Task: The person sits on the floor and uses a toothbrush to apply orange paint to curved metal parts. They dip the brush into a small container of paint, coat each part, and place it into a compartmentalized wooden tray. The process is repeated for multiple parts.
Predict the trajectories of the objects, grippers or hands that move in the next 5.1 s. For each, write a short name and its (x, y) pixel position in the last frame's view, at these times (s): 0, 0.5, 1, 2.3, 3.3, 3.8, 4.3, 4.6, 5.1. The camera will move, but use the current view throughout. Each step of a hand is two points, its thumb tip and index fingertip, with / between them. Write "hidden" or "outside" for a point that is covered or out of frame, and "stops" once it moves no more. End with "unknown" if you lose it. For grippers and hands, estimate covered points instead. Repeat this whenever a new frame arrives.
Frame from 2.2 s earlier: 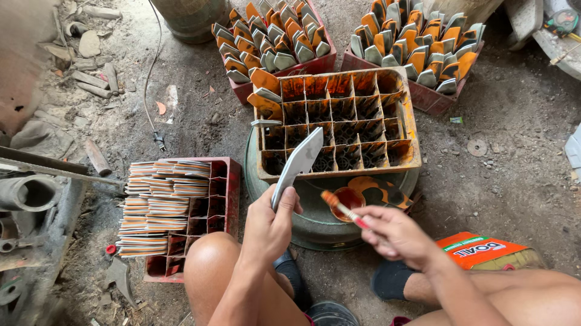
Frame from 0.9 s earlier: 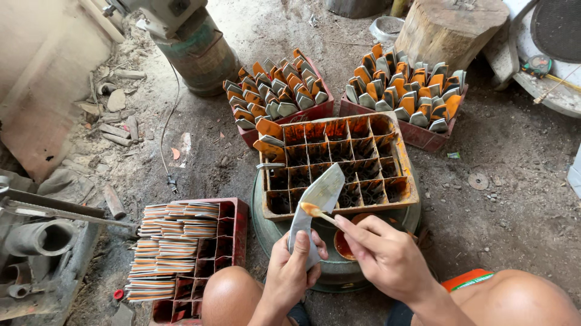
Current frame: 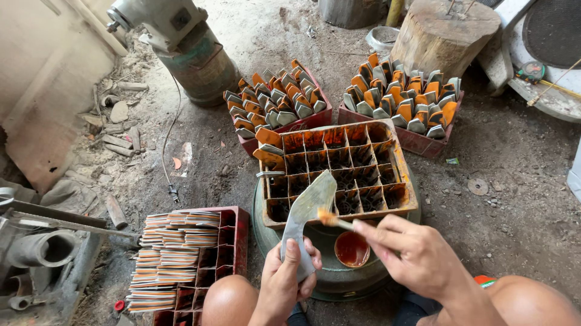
white and red toothbrush: (349, 225) (356, 229) (321, 249) (340, 212) (365, 212) (366, 224) (362, 211) (363, 209) (380, 180)
gray curved metal part: (304, 213) (302, 214) (308, 221) (302, 216) (332, 232) (331, 235) (332, 232) (330, 232) (330, 227)
left hand: (289, 238)/(310, 250) (287, 236)/(310, 250) (262, 244)/(314, 256) (263, 241)/(309, 253) (328, 266)/(311, 241) (328, 268)/(310, 244) (328, 267)/(310, 245) stops
right hand: (374, 243)/(356, 222) (379, 248)/(363, 225) (347, 266)/(326, 247) (353, 236)/(344, 212) (389, 235)/(367, 211) (396, 241)/(373, 218) (381, 238)/(363, 211) (383, 239)/(364, 210) (398, 206)/(387, 183)

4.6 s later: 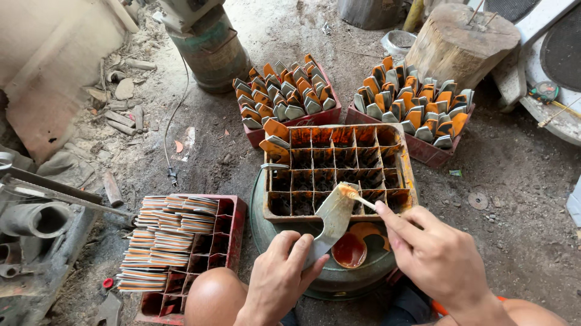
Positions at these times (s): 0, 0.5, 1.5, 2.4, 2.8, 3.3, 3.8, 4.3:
white and red toothbrush: (370, 206) (391, 178) (350, 227) (430, 197) (346, 276) (373, 215) (353, 255) (350, 257)
gray curved metal part: (333, 226) (333, 222) (319, 218) (332, 224) (334, 261) (314, 229) (282, 223) (278, 213)
left hand: (325, 259)/(310, 236) (325, 258)/(309, 234) (297, 254)/(277, 208) (300, 262)/(290, 206) (327, 277)/(305, 209) (332, 260)/(319, 226) (296, 238)/(291, 218) (297, 237)/(292, 217)
right hand: (388, 237)/(371, 207) (406, 206)/(398, 181) (371, 254)/(348, 228) (397, 236)/(403, 197) (356, 279)/(356, 267) (361, 244)/(374, 224) (367, 265)/(355, 251) (363, 272)/(356, 259)

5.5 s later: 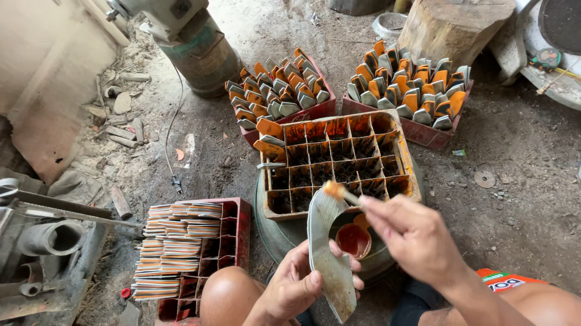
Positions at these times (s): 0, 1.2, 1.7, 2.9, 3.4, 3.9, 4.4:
white and red toothbrush: (356, 200) (362, 185) (381, 183) (365, 204) (366, 193) (357, 220) (360, 202)
gray curved metal part: (325, 255) (315, 250) (319, 223) (324, 237) (327, 236) (319, 228) (319, 226)
left hand: (314, 275)/(336, 249) (312, 279)/(326, 248) (330, 260)/(327, 229) (300, 253)/(315, 228) (309, 255)/(317, 229) (309, 251)/(310, 222) (308, 253)/(309, 222)
right hand: (371, 220)/(363, 200) (372, 214)/(365, 190) (396, 203)/(389, 182) (383, 216)/(369, 198) (382, 214)/(368, 195) (378, 229)/(362, 210) (379, 217)/(363, 200)

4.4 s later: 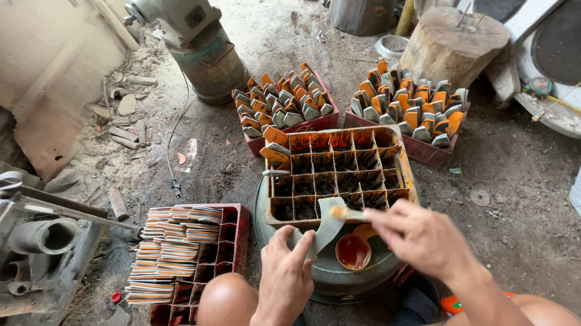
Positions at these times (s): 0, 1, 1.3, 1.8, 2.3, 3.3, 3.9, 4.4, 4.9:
white and red toothbrush: (361, 216) (411, 210) (399, 207) (412, 183) (431, 172) (432, 178) (443, 181) (466, 184) (445, 198)
gray curved metal part: (320, 237) (354, 253) (344, 247) (251, 212) (264, 191) (268, 192) stops
orange and black curved metal part: (369, 230) (369, 230) (369, 230) (369, 230) (369, 230) (369, 230) (369, 230) (372, 232) (428, 278)
left hand: (307, 264)/(310, 233) (343, 286)/(322, 224) (318, 277)/(303, 237) (226, 230)/(218, 220) (250, 195)/(228, 183) (266, 195)/(247, 191) (276, 205)/(250, 183) (377, 238)/(375, 239) (402, 288)/(402, 279)
right hand: (380, 231)/(365, 214) (390, 230)/(371, 202) (388, 215)/(362, 199) (396, 200)/(380, 179) (407, 195)/(399, 175) (403, 202)/(403, 176) (410, 202)/(411, 172) (433, 202)/(433, 173) (455, 217)/(455, 206)

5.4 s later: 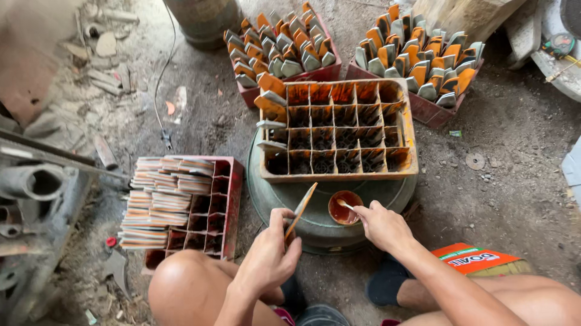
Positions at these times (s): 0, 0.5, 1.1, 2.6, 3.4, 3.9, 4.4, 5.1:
white and red toothbrush: (354, 209) (349, 212) (338, 225) (355, 182) (385, 157) (369, 174) (387, 154) (329, 227)
orange and black curved metal part: (300, 210) (288, 207) (269, 195) (317, 186) (314, 185) (315, 184) (321, 183) (320, 195)
left hand: (297, 242)/(288, 218) (284, 226)/(286, 208) (274, 220)/(272, 205) (316, 219)/(313, 202) (307, 222)/(304, 205) (307, 219)/(306, 211) (309, 219)/(309, 212) (271, 233)/(310, 216)
right hand: (362, 218)/(356, 212) (356, 221)/(353, 212) (345, 235)/(340, 224) (363, 202)/(360, 176) (393, 176)/(391, 156) (387, 199)/(378, 178) (400, 177)/(395, 157) (353, 240)/(334, 222)

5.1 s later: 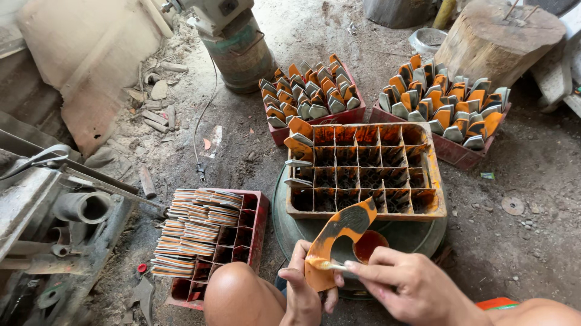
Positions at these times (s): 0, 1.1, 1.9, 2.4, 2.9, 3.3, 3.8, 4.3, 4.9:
white and red toothbrush: (343, 267) (334, 259) (409, 209) (371, 256) (366, 270) (445, 233) (391, 221) (400, 228) (371, 245)
orange and black curved metal part: (334, 233) (328, 227) (324, 216) (340, 214) (324, 207) (343, 218) (356, 233) (362, 238) (355, 232)
left hand: (284, 270)/(324, 254) (282, 267)/(317, 252) (304, 263)/(310, 244) (323, 254)/(317, 228) (316, 245)/(307, 222) (336, 259)/(322, 234) (345, 270)/(333, 244) (347, 276)/(338, 250) (343, 271)/(335, 245)
right hand: (367, 282)/(347, 262) (361, 276)/(342, 251) (415, 225)/(411, 205) (381, 271)/(373, 256) (370, 276)/(361, 270) (453, 251)/(437, 233) (407, 244)/(395, 222) (418, 250)/(402, 225) (393, 260)/(381, 236)

